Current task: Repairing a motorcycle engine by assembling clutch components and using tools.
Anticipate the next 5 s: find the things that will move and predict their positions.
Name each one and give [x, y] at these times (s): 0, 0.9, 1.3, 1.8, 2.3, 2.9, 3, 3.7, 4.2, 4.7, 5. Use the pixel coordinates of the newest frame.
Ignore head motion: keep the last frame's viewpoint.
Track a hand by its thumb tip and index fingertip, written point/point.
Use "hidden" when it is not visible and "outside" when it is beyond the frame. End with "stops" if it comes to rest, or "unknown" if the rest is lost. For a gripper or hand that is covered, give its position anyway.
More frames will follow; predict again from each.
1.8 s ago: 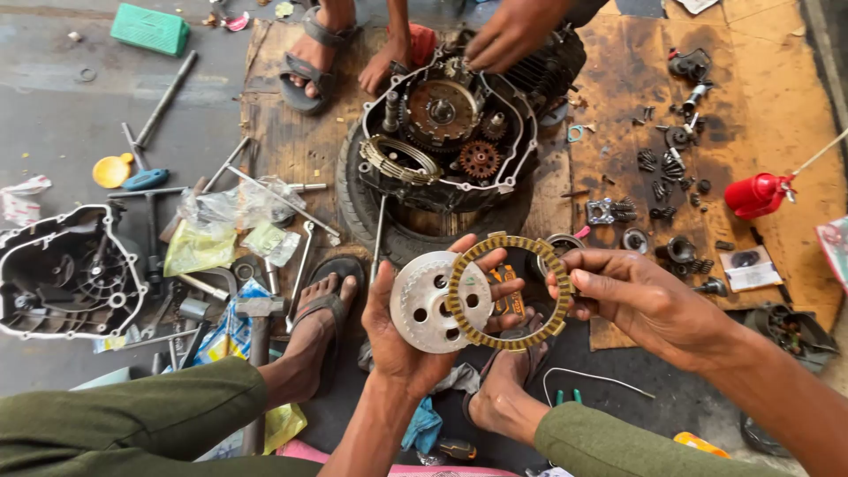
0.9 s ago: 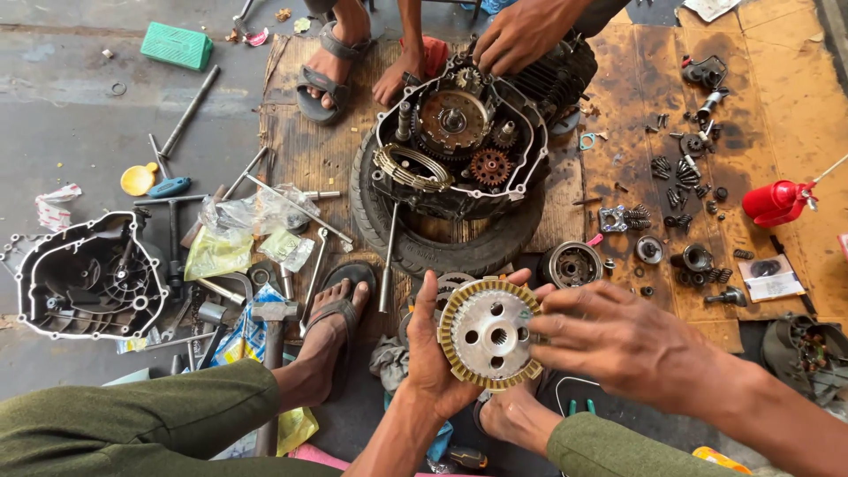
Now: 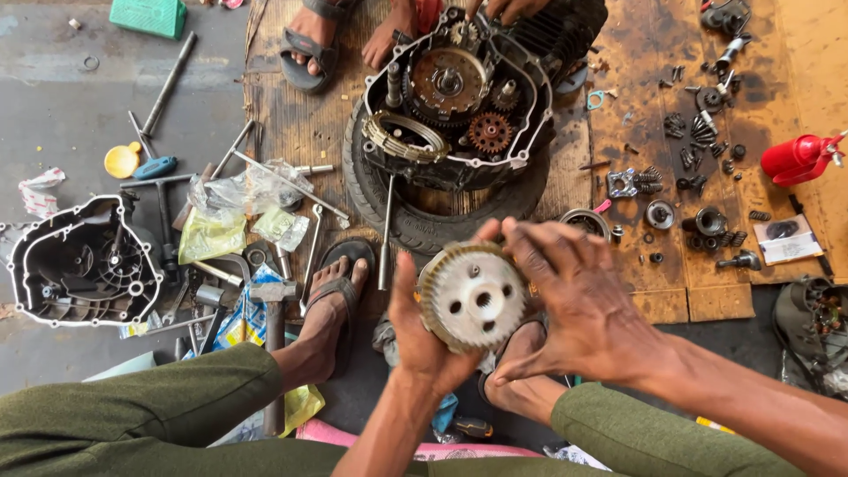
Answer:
silver clutch hub with holes: [477, 299] [369, 247] [370, 246] [404, 258] [474, 303] [483, 303] [484, 302] [485, 302] [478, 300] [393, 262] [394, 261]
yellow-brown clutch friction ring: [473, 298] [366, 252] [366, 252] [400, 262] [467, 298] [473, 299] [476, 300] hidden hidden hidden hidden
toothed steel clutch plate: hidden hidden [443, 292] [523, 291] [487, 319] [490, 310] [490, 310] [486, 304] [477, 301] [392, 265] [393, 263]
left hand: [395, 251]/[494, 226] [283, 240]/[363, 181] [289, 238]/[364, 183] [334, 241]/[405, 194] [412, 272]/[500, 232] [436, 291]/[502, 239] [433, 283]/[500, 239] [429, 274]/[502, 236] [413, 266]/[499, 230] [328, 254]/[389, 197] [333, 250]/[390, 201]
right hand: [501, 384]/[514, 229] [447, 283]/[434, 266] [457, 295]/[451, 286] [561, 309]/[535, 292] [529, 388]/[499, 360] [499, 376]/[506, 242] [499, 370]/[503, 241] [493, 372]/[505, 242] [493, 384]/[507, 235] [421, 159]/[428, 148] [431, 160]/[432, 154]

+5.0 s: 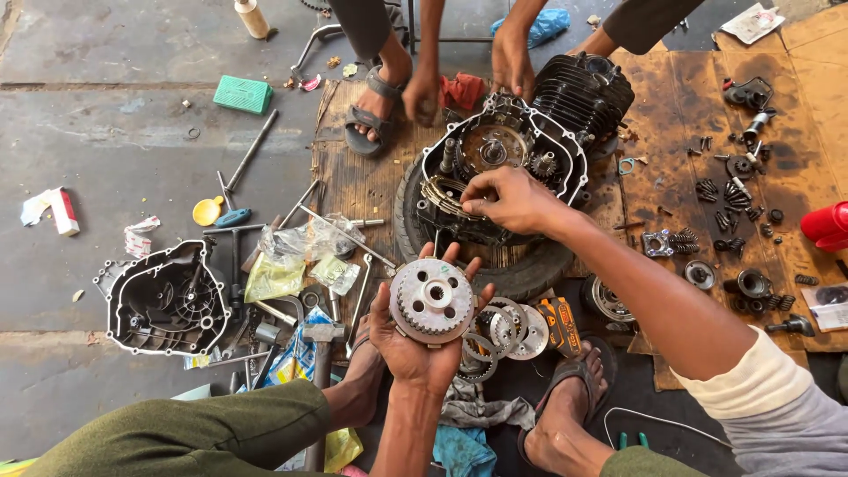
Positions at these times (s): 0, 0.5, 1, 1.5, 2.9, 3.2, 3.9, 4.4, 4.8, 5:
silver clutch hub with holes: [433, 298] [447, 301] [500, 325] [502, 321] [499, 323] [504, 326] [529, 339] [525, 333] [428, 285] [422, 280]
toothed steel clutch plate: [432, 301] [445, 304] [499, 326] [500, 322] [495, 320] [501, 325] hidden hidden hidden hidden
yellow-brown clutch friction ring: [456, 197] [515, 190] [540, 324] [546, 323] [509, 342] [525, 358] [526, 340] [520, 332] [426, 287] [420, 284]
left hand: [380, 286]/[430, 244] [396, 288]/[447, 247] [443, 287]/[521, 262] [445, 283]/[522, 260] [439, 286]/[522, 257] [447, 291]/[524, 263] [474, 296]/[542, 291] [470, 292]/[537, 286] [367, 273]/[428, 228] [357, 271]/[416, 223]
right hand: [466, 209]/[467, 203] [552, 178]/[564, 198] [587, 282]/[562, 299] [590, 285]/[564, 303] [578, 396]/[535, 379] [587, 415]/[560, 391] [547, 342]/[542, 283] [550, 391]/[534, 279] [536, 323]/[537, 314] [494, 332]/[494, 320]

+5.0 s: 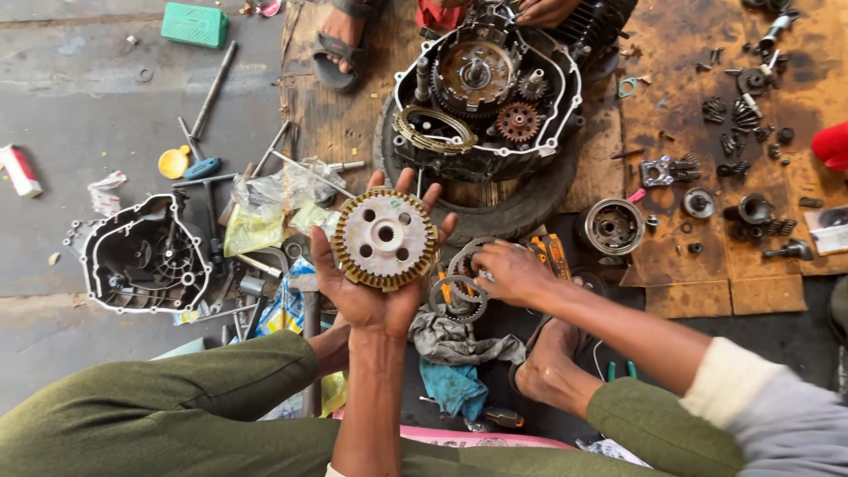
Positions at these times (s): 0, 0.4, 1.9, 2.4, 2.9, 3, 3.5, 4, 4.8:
silver clutch hub with holes: [386, 236] [385, 235] [477, 279] [488, 284] [493, 285] [492, 285] [493, 284] [496, 284] [449, 260]
yellow-brown clutch friction ring: [384, 240] [384, 239] [473, 278] [483, 283] hidden hidden hidden hidden hidden
toothed steel clutch plate: [474, 270] [474, 273] [485, 282] [499, 286] [496, 288] [495, 287] [495, 286] [496, 287] [444, 264]
left hand: [310, 230]/[378, 173] [312, 229]/[379, 175] [420, 254]/[498, 210] [427, 251]/[502, 219] [430, 253]/[509, 222] [430, 252]/[503, 230] [424, 248]/[496, 238] [440, 253]/[496, 239] [383, 239]/[453, 205]
right hand: [479, 283]/[480, 271] [473, 286]/[475, 282] [533, 324]/[508, 309] [512, 346]/[503, 225] [509, 346]/[501, 229] [511, 343]/[502, 229] [508, 364]/[502, 215] [510, 370]/[496, 228] [434, 159]/[446, 153]

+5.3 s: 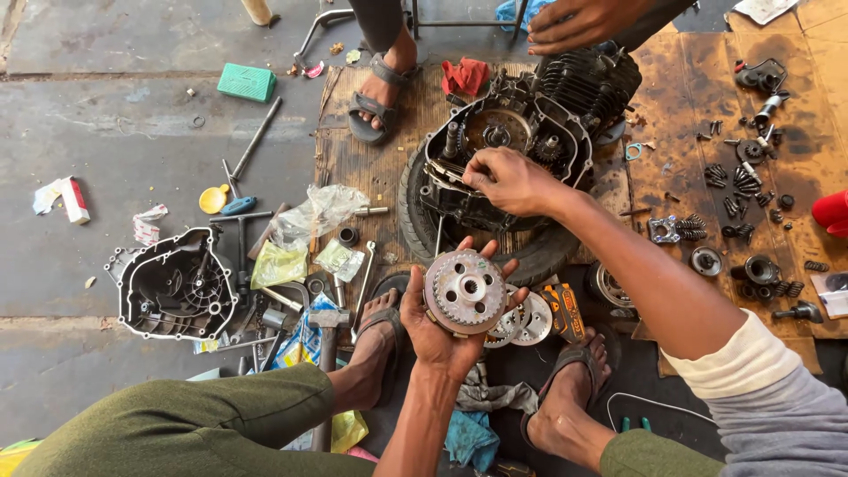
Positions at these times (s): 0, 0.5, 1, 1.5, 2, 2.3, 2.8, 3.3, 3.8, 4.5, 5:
silver clutch hub with holes: [468, 289] [467, 290] [468, 289] [465, 290] [473, 294] [498, 315] [500, 315] [500, 308] [503, 312] [511, 316] [515, 316]
toothed steel clutch plate: [465, 291] [464, 292] [465, 291] [464, 293] [472, 297] [497, 316] [497, 315] [497, 309] [499, 309] [508, 316] hidden
yellow-brown clutch friction ring: [457, 178] [457, 177] [459, 178] [467, 175] [549, 224] [554, 293] [546, 298] [524, 338] [517, 331] [530, 325] [514, 316]
left hand: [412, 268]/[471, 239] [412, 269]/[471, 241] [413, 268]/[468, 240] [412, 269]/[467, 241] [413, 271]/[479, 241] [440, 275]/[517, 259] [437, 276]/[522, 252] [437, 271]/[517, 247] [439, 272]/[522, 245] [447, 274]/[530, 254] [452, 274]/[533, 255]
right hand: [465, 180]/[475, 178] [466, 176]/[477, 174] [466, 180]/[479, 178] [470, 165]/[479, 165] [609, 191]/[590, 219] [610, 260]/[589, 275] [603, 266]/[585, 284] [563, 404]/[552, 376] [553, 396]/[540, 372] [585, 336]/[569, 339] [559, 290]/[546, 293]

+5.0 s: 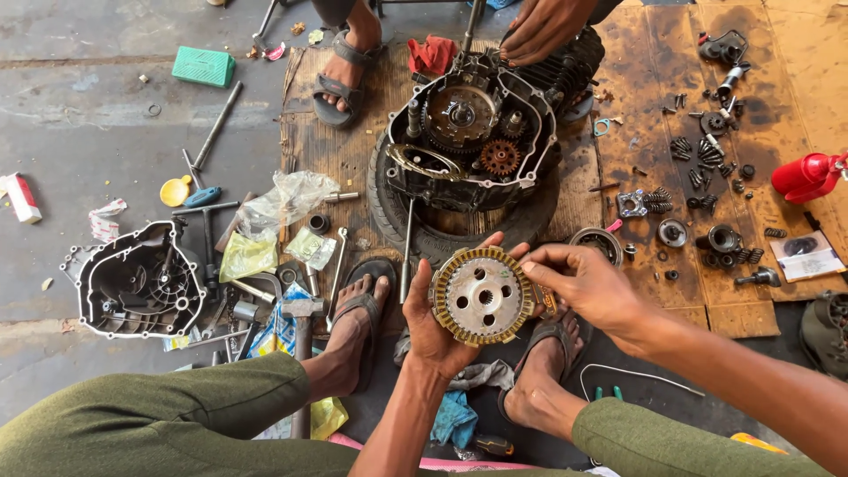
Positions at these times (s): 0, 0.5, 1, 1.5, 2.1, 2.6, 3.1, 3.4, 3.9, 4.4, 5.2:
silver clutch hub with holes: [482, 295] [481, 293] [458, 276] [398, 250] [398, 255] [453, 284] [477, 295] [478, 296] [481, 300] [483, 300] [364, 261]
yellow-brown clutch friction ring: [482, 295] [479, 295] [456, 278] [397, 253] [398, 259] [450, 287] [473, 298] [474, 299] [477, 301] hidden hidden
toothed steel clutch plate: hidden hidden hidden [467, 293] [483, 284] [521, 292] [486, 295] [484, 296] [488, 300] [485, 300] [362, 263]
left hand: [419, 256]/[500, 235] [418, 256]/[494, 235] [387, 247]/[471, 217] [327, 239]/[398, 195] [332, 245]/[397, 200] [393, 259]/[461, 232] [422, 270]/[489, 239] [422, 270]/[490, 241] [426, 270]/[494, 242] [428, 269]/[494, 244] [293, 262]/[354, 200]
right hand: [526, 269]/[514, 273] [507, 351]/[506, 245] [505, 315]/[516, 230] [472, 321]/[464, 308] [491, 276]/[494, 271] [566, 277]/[542, 286] [519, 319]/[513, 288] [510, 364]/[511, 232] [506, 357]/[496, 249] [495, 362]/[503, 253] [503, 229]/[512, 210]

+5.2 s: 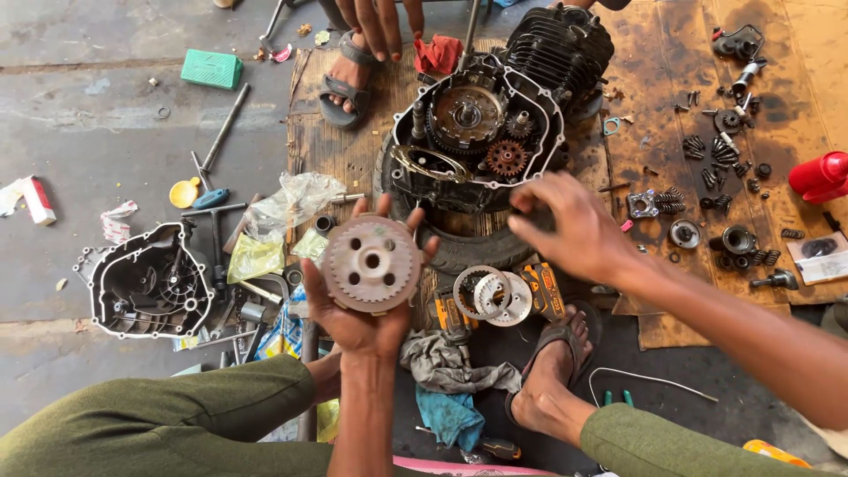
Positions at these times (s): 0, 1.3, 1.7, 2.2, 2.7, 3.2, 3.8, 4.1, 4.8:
silver clutch hub with holes: [372, 262] [444, 286] [475, 295] [476, 291] [480, 293] [479, 298] [478, 297] [486, 297] [493, 297]
toothed steel clutch plate: [371, 264] [443, 287] [473, 296] [475, 292] [478, 293] hidden hidden hidden hidden
yellow-brown clutch friction ring: hidden [508, 254] [511, 282] [509, 282] [525, 246] [477, 298] [477, 297] [483, 297] [491, 298]
left hand: [302, 264]/[362, 201] [381, 267]/[453, 222] [409, 269]/[491, 231] [412, 264]/[492, 230] [413, 263]/[497, 232] [410, 266]/[495, 230] [408, 267]/[495, 231] [418, 266]/[496, 234] [428, 265]/[495, 254]
right hand: [513, 227]/[522, 208] [561, 218]/[543, 227] [559, 251]/[541, 259] [555, 247]/[542, 264] [579, 292]/[563, 274] [534, 347]/[501, 327] [534, 350]/[517, 246] [517, 355]/[507, 244] [541, 341]/[496, 243]

